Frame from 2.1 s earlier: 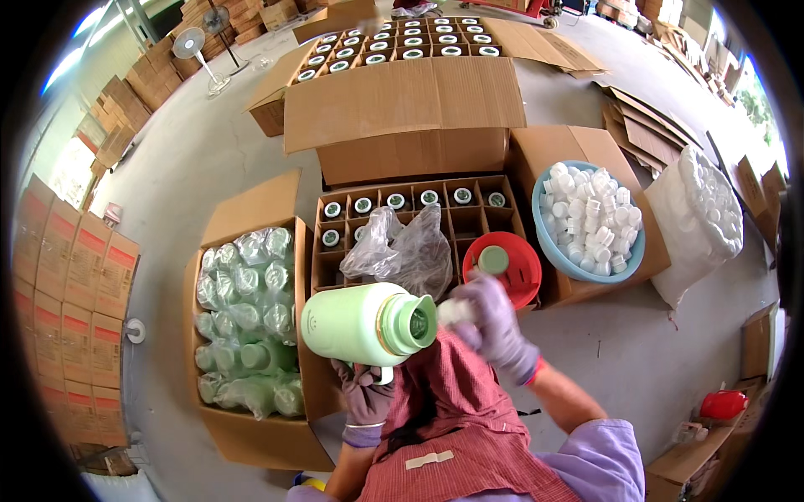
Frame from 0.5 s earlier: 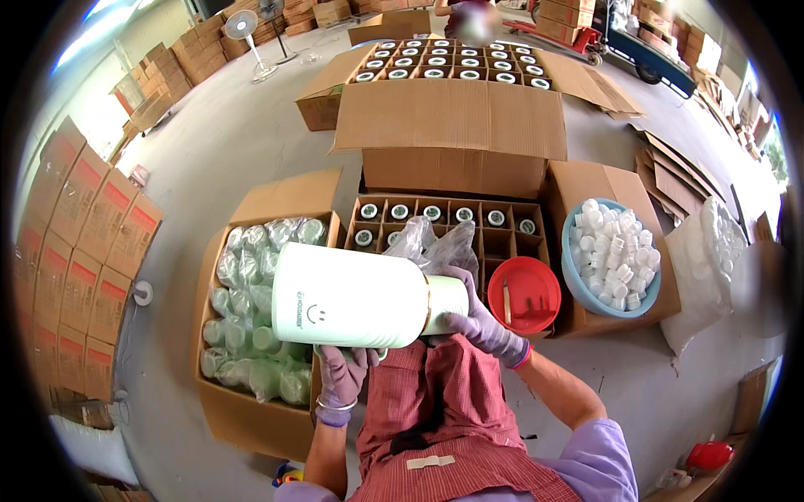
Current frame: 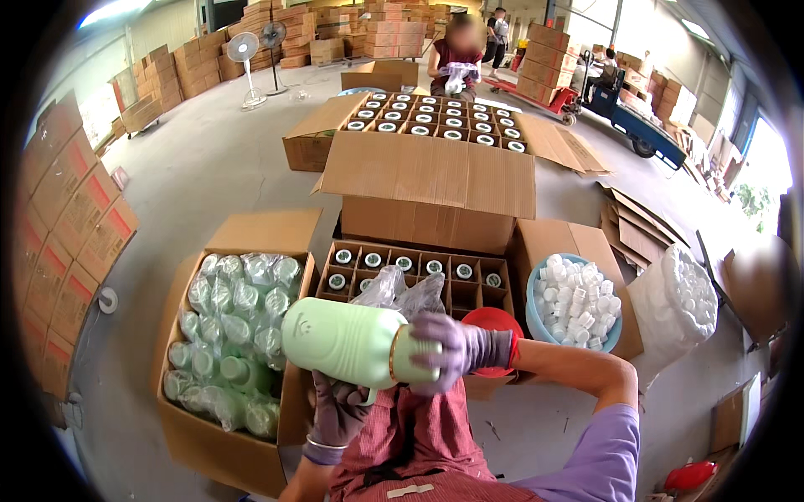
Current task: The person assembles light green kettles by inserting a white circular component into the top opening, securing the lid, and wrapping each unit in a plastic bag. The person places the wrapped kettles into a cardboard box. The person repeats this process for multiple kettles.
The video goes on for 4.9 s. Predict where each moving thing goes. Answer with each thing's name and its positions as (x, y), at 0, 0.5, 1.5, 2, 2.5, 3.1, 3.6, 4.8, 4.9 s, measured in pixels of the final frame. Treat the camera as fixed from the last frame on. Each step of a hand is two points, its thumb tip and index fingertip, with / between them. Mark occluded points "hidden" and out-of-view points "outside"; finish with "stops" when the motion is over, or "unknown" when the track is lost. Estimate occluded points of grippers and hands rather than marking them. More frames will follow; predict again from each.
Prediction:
light green kettle: (345, 343) (409, 410) (396, 430) (396, 430) (396, 430) (396, 430) (396, 430) (396, 430) (391, 442)
light green cup lid: (417, 354) (402, 352) (394, 385) (394, 385) (394, 385) (394, 385) (394, 385) (394, 385) (383, 396)
clear plastic bag: hidden hidden hidden hidden (207, 396) (181, 346) (249, 272) (382, 406) (387, 418)
left hand: (313, 373)/(343, 364) (373, 422)/(401, 417) (345, 372)/(342, 362) (218, 384)/(201, 379) (201, 395)/(196, 395) (160, 341)/(165, 336) (198, 253)/(186, 240) (352, 466)/(359, 459) (349, 477)/(356, 469)
right hand: (414, 379)/(415, 376) (400, 339)/(386, 333) (422, 340)/(413, 337) (417, 352)/(413, 343) (415, 350)/(412, 344) (381, 345)/(376, 325) (304, 282)/(305, 288) (445, 466)/(443, 458) (450, 480)/(447, 474)

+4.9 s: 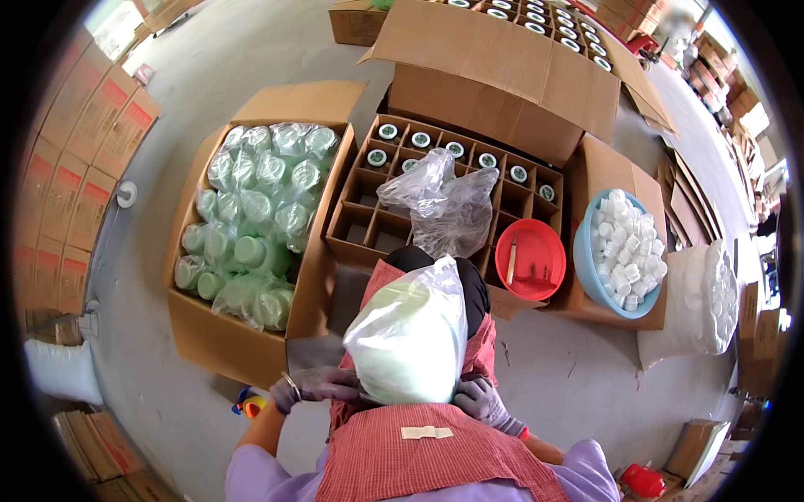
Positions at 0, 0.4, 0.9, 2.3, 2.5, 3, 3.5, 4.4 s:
light green kettle: (408, 358) (382, 352) (255, 275) (281, 257) stops
light green cup lid: (412, 305) (354, 307) (207, 280) hidden hidden hidden hidden hidden
clear plastic bag: (408, 326) (370, 329) (246, 276) (281, 255) stops
light green kettle: (268, 257) (268, 257) (268, 257) (268, 257) (256, 256) (244, 251) (282, 196) (415, 297)
light green cup lid: (249, 251) (249, 251) (249, 251) (309, 228) (419, 202) (551, 270) (544, 251) (544, 251)
wooden-handled knife: (511, 261) (511, 261) (511, 261) (511, 261) (511, 261) (511, 261) (511, 250) (499, 303)
left hand: (355, 390)/(364, 380) (364, 370)/(358, 352) (271, 296)/(276, 290) (286, 243)/(276, 210) (246, 237)/(248, 243) (234, 226)/(220, 248) (212, 218)/(207, 195) (412, 348)/(424, 257)
right hand: (457, 408)/(456, 400) (459, 402)/(455, 395) (346, 292)/(335, 283) (309, 265)/(312, 225) (419, 237)/(422, 220) (546, 287)/(555, 282) (505, 261)/(508, 257) (503, 327)/(489, 285)

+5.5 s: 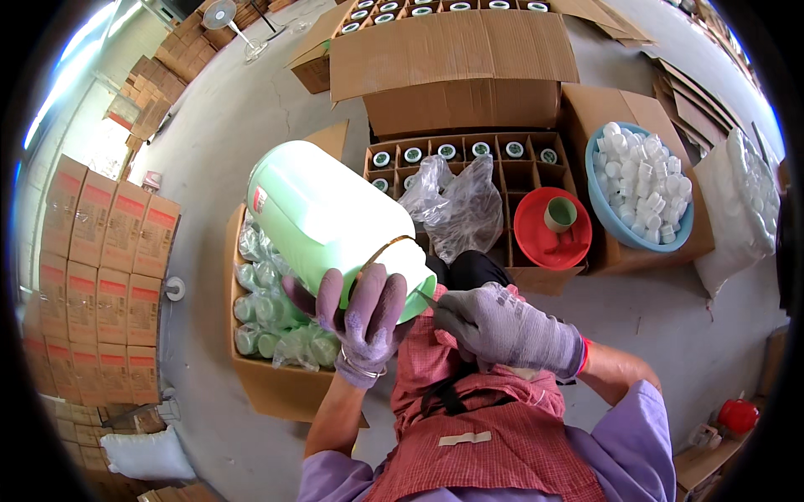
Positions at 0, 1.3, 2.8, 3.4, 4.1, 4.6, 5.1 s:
light green kettle: (333, 220) (384, 215) (469, 291) (460, 349) (457, 342) (452, 333) (455, 319)
wooden-handled knife: (433, 302) (436, 353) (538, 228) stops
round green kettle base with black center: hidden hidden (459, 249) (435, 296) (432, 269) (405, 234) (489, 222)
left hand: (414, 292)/(394, 281) (413, 289)/(379, 252) (385, 318)/(398, 303) (398, 282)/(418, 276) (419, 288)/(421, 257) (414, 277)/(408, 251) (445, 280)/(453, 250)
right hand: (443, 320)/(449, 326) (408, 298)/(388, 322) (476, 283)/(477, 263) (446, 320)/(447, 303) (429, 277)/(439, 233) (423, 252)/(424, 206) (498, 219)/(499, 208)

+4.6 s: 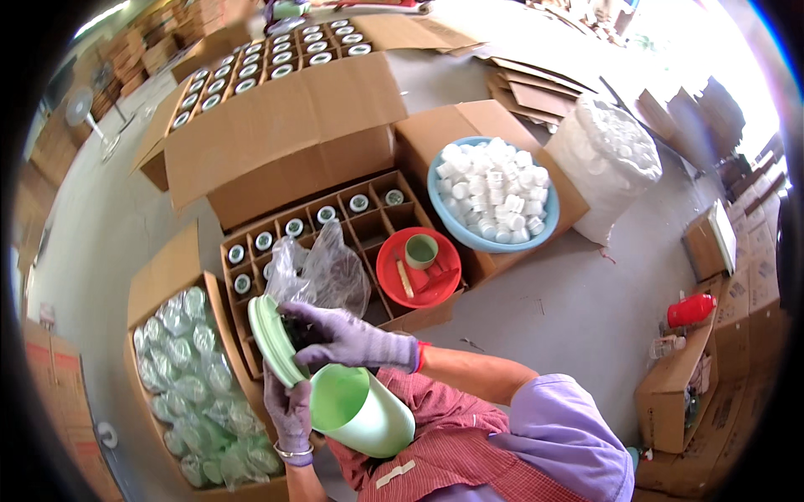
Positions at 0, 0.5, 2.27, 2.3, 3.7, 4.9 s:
round green kettle base with black center: (276, 340) (352, 292) (401, 278) stops
silver glass flask liner: (394, 197) (394, 197) (394, 197) (394, 197) (313, 262) hidden
left hand: (303, 377)/(287, 353) (330, 371)/(325, 342) (293, 355)/(313, 350) (297, 353)/(316, 347) (290, 297)/(297, 281) (301, 337)/(273, 311)
right hand: (299, 356)/(282, 310) (359, 288)/(357, 275) (387, 225)/(390, 214) (383, 225)/(385, 214) (336, 247)/(330, 212) (366, 386)/(351, 342)

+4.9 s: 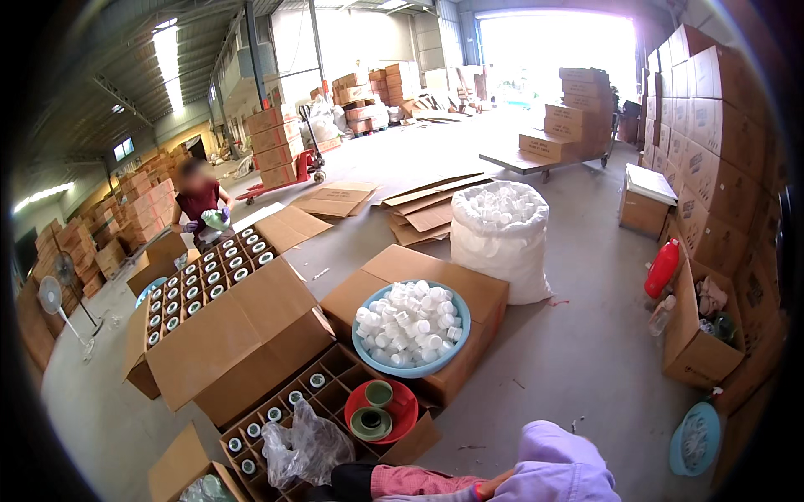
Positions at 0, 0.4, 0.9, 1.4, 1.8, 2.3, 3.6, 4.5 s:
round green kettle base with black center: (371, 423) (371, 423) (371, 423) (371, 423) (371, 423) (374, 422) (279, 462) outside
left hand: (291, 481)/(267, 470) outside/(283, 500) outside outside outside (352, 497)/outside (299, 481)/(269, 457) outside/(348, 497)
right hand: outside/(334, 479) outside outside outside/(274, 491) outside/(385, 501) (379, 425)/(360, 418) (293, 470)/(278, 455) outside

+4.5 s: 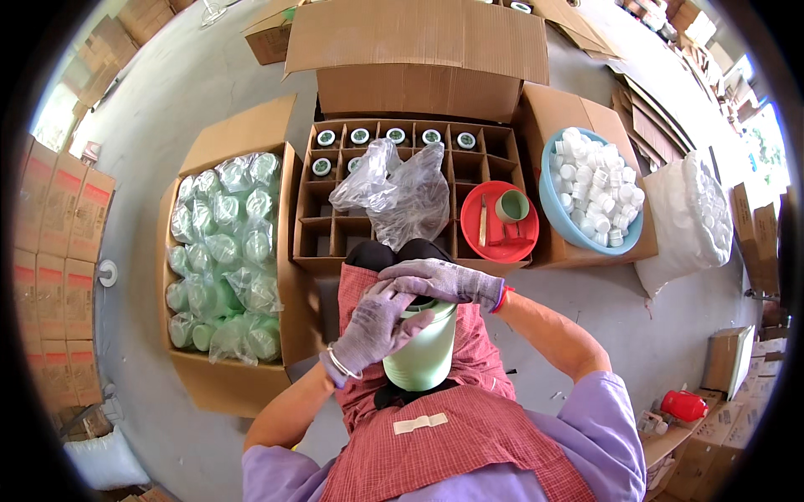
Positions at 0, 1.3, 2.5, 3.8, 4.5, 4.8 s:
light green kettle: (420, 345) (439, 332) (438, 305) (360, 304) (394, 295) (409, 318)
round green kettle base with black center: (421, 305) (496, 319) (492, 290) (401, 297) (441, 272) (416, 271)
red tightening tool: (511, 238) (511, 238) (511, 238) (440, 321) (447, 233) (493, 218)
left hand: (425, 316)/(423, 288) (401, 304)/(411, 293) (396, 287)/(394, 273) (328, 273)/(334, 267) (341, 297)/(332, 286) (359, 319)/(356, 287)
right hand: (403, 292)/(382, 270) (490, 306)/(474, 271) (476, 284)/(464, 245) (439, 304)/(427, 295) (441, 244)/(443, 261) (488, 232)/(491, 231)

